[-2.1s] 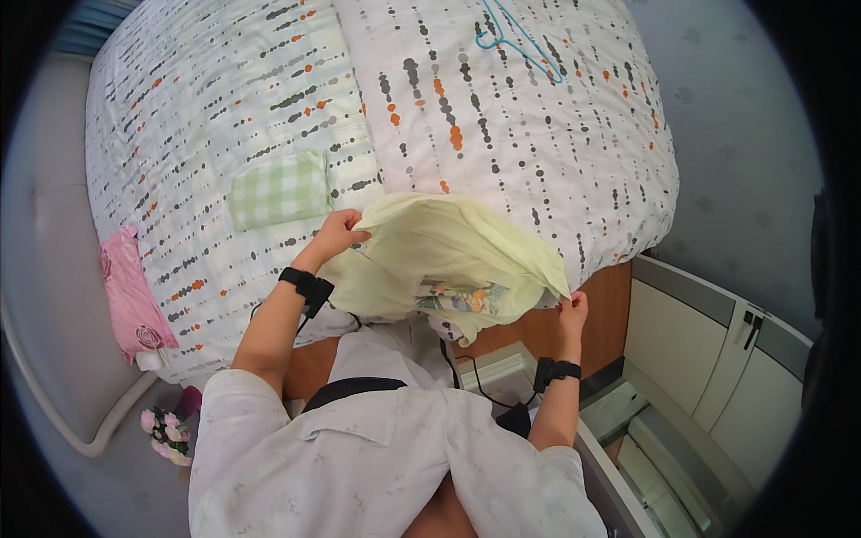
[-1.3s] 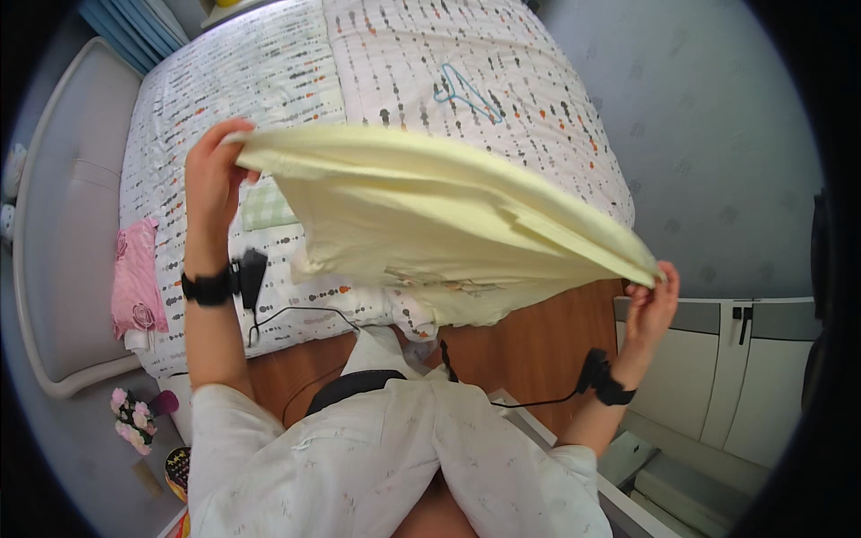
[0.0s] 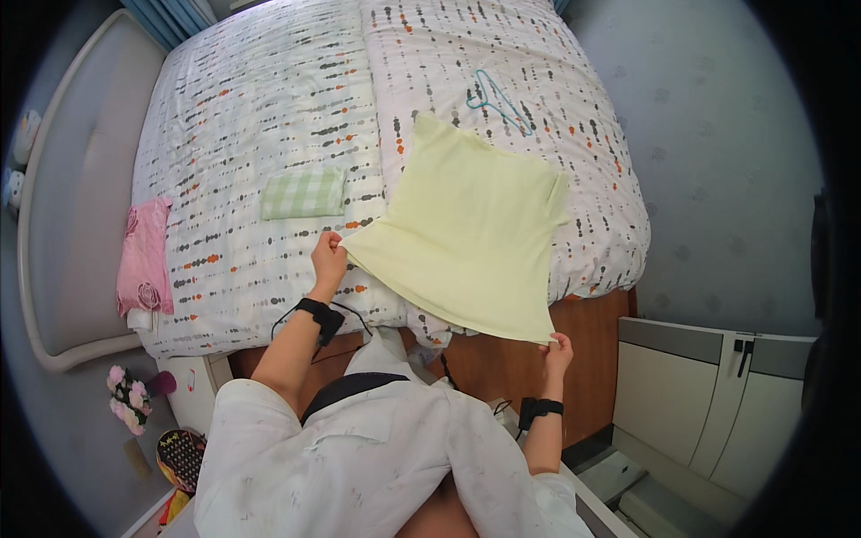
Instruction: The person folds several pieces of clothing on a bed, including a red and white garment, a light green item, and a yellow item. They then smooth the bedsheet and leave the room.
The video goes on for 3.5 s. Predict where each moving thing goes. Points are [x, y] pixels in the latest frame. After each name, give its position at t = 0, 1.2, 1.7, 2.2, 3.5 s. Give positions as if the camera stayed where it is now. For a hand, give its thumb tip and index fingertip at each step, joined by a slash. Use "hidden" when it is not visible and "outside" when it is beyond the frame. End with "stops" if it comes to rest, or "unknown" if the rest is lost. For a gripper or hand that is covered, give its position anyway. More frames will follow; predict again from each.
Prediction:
pale yellow T-shirt: [468, 231] [475, 233] [477, 228] [476, 234] [483, 274]
left hand: [339, 244]/[335, 237] [368, 236]/[364, 217] [352, 235]/[344, 231] [339, 238]/[336, 226] [316, 128]/[332, 126]
right hand: [551, 340]/[551, 334] [569, 335]/[575, 335] [569, 336]/[572, 330] [558, 346]/[564, 343] [649, 295]/[645, 289]

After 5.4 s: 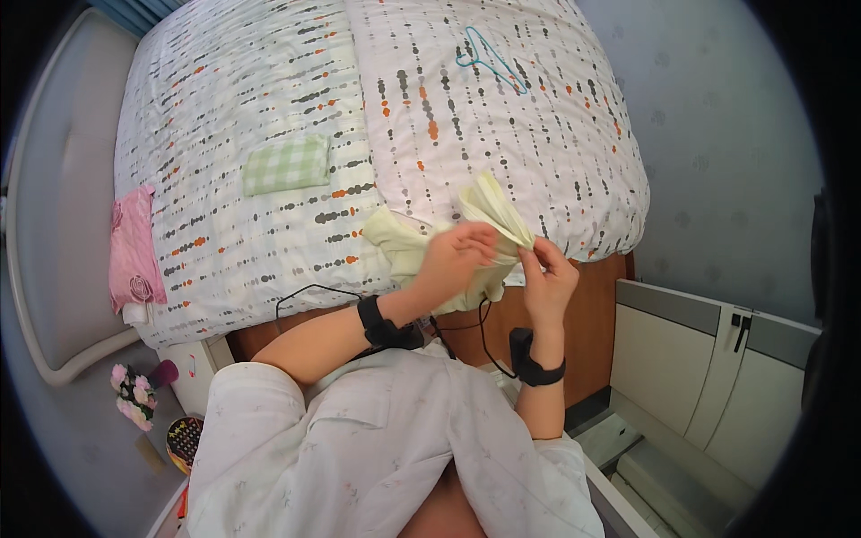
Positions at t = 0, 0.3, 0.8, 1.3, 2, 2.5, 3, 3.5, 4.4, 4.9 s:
pale yellow T-shirt: [478, 229] [462, 263] [441, 271] [456, 267] [433, 276] [440, 280] [549, 181] [573, 111] [573, 57] [469, 176]
left hand: [476, 251]/[490, 226] [447, 203]/[458, 215] [412, 202]/[421, 196] [396, 223]/[395, 222] [363, 235]/[373, 232] [366, 247]/[367, 239] [468, 30]/[480, 15] outside outside [377, 252]/[383, 245]
right hand: [517, 249]/[522, 239] [522, 306]/[518, 294] [516, 323]/[510, 311] [546, 309]/[544, 298] [518, 320]/[516, 310] [532, 311]/[534, 300] [724, 271]/[733, 250] [757, 243]/[761, 218] [712, 111]/[712, 100] [504, 279]/[503, 270]

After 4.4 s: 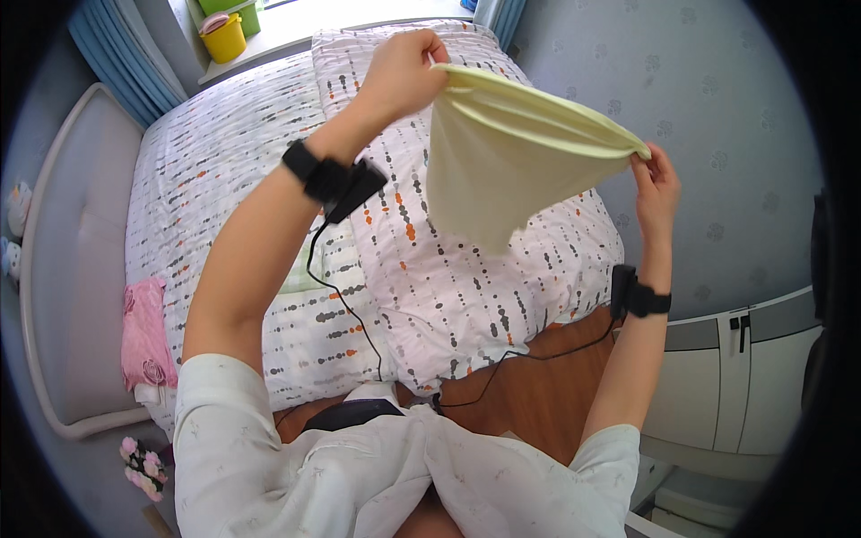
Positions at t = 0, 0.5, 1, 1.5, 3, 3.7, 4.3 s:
pale yellow T-shirt: [509, 151] [444, 269] [436, 281] [441, 283] [430, 261] [431, 264] [434, 280]
left hand: [437, 75]/[432, 71] [372, 343]/[377, 337] [398, 335]/[393, 334] [492, 218]/[486, 214] [443, 201]/[452, 198] [428, 206]/[427, 190] [408, 268]/[419, 260]
right hand: [631, 157]/[630, 147] [487, 353]/[484, 346] [484, 350]/[482, 347] [490, 254]/[491, 262] [448, 265]/[445, 254] [468, 229]/[480, 210] [476, 280]/[473, 265]

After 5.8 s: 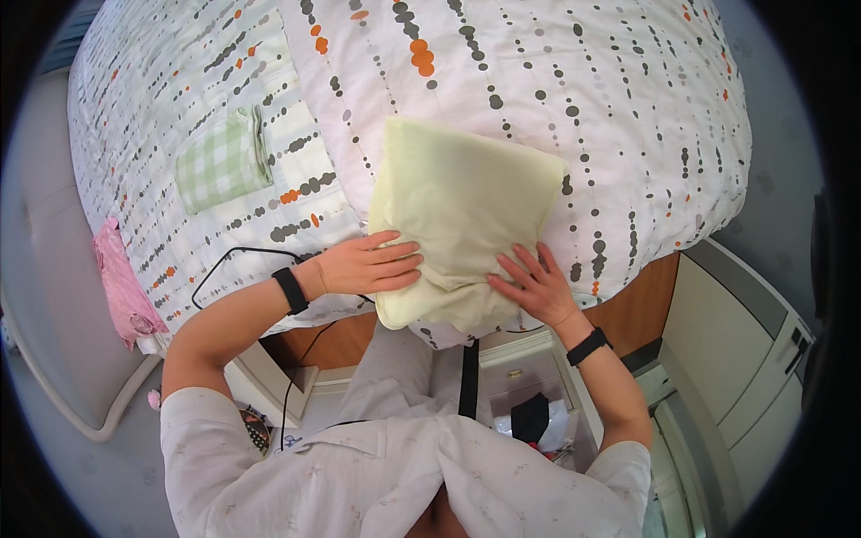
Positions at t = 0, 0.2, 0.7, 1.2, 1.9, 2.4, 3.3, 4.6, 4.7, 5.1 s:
pale yellow T-shirt: [461, 222] [463, 224] [476, 192] [471, 179] [413, 226] [178, 275] [220, 177] [157, 296] stops
folded green checked garment: [222, 161] [222, 161] [222, 161] [222, 161] [222, 161] [222, 161] [222, 161] [222, 161] [224, 171] [232, 199]
pink rose-patterned pillow: [125, 284] [125, 284] [125, 284] [125, 284] [125, 284] [125, 284] [125, 284] [132, 266] [125, 266] [78, 198]
left hand: [392, 270]/[413, 271] [398, 269]/[411, 260] [392, 199]/[393, 188] [410, 153]/[386, 135] [369, 213]/[375, 206] [164, 271]/[168, 252] [219, 179]/[210, 176] [114, 305]/[115, 307] [93, 304]/[92, 304] [63, 274]/[64, 266]
right hand: [518, 282]/[492, 274] [515, 279]/[495, 266] [550, 226]/[543, 221] [564, 198]/[573, 196] [504, 219]/[504, 210] [241, 242]/[253, 223] [286, 135]/[310, 129] [185, 214]/[190, 202] [185, 209]/[192, 199] [184, 207]/[196, 198]

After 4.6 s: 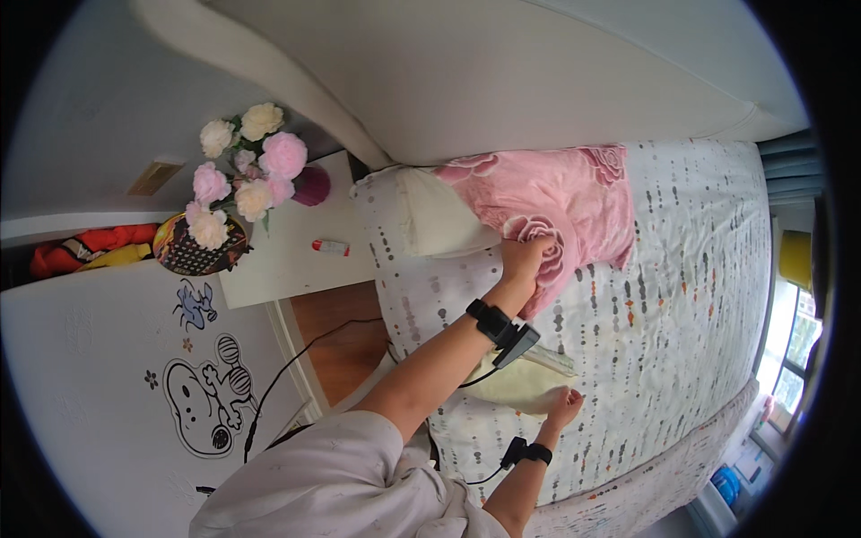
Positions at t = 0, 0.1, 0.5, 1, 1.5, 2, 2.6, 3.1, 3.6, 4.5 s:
pale yellow T-shirt: [527, 382] [527, 382] [527, 382] [522, 380] [490, 250] [462, 200] [484, 212] stops
folded green checked garment: [545, 358] [543, 357] [533, 355] [522, 352] [518, 202] hidden hidden hidden hidden hidden
pink rose-patterned pillow: [554, 213] [568, 216] [691, 217] [667, 219] stops
blue clothes hanger: [597, 526] [597, 526] [597, 526] [597, 526] [597, 526] [597, 526] [597, 526] [597, 526] [597, 526] outside
left hand: [558, 244]/[551, 226] [609, 249]/[608, 229] [697, 291]/[697, 255] [493, 373]/[490, 347] [446, 247]/[441, 227] [468, 223]/[462, 188] [417, 223]/[412, 193] [508, 449]/[521, 443] outside/[561, 537] outside
right hand: [567, 388]/[570, 390] [570, 393]/[571, 396] [572, 392]/[569, 391] [543, 389]/[550, 376] [546, 242]/[550, 230] [480, 198]/[508, 168] [523, 447]/[536, 440] outside outside outside

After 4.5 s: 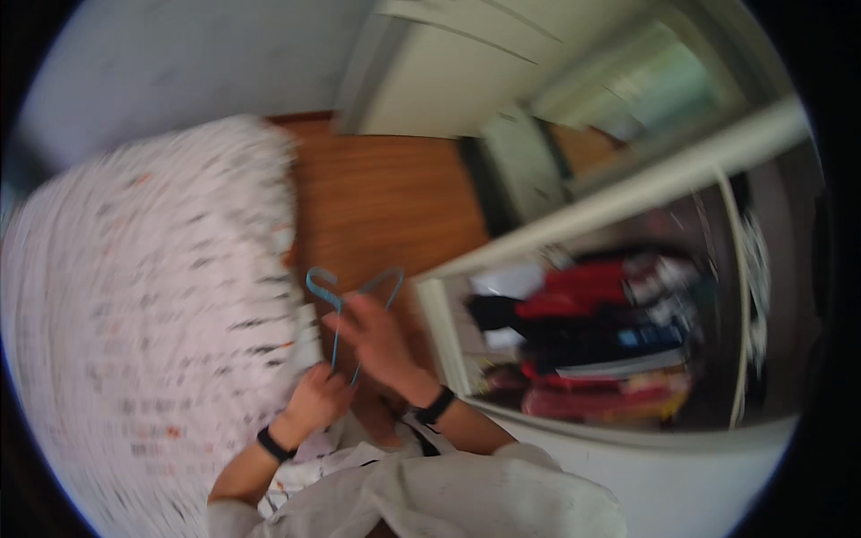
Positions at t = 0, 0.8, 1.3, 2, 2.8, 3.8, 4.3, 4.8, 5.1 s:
dotted and striped duvet: [155, 303] [155, 303] [155, 303] [155, 303] [155, 303] [140, 271] [139, 389] [157, 409] [166, 419]
left hand: [347, 393]/[340, 399] [601, 339]/[587, 350] [696, 249]/[687, 249] [349, 373]/[337, 370] [296, 295]/[291, 295] [241, 146]/[208, 154] [135, 525]/[125, 524] unknown
right hand: [350, 342]/[345, 324] [572, 373]/[584, 361] [569, 397]/[568, 394] [494, 379]/[493, 379] [323, 226]/[323, 228] [243, 163]/[231, 161] [228, 228]/[223, 226] [283, 440]/[282, 440] [288, 389]/[287, 387]

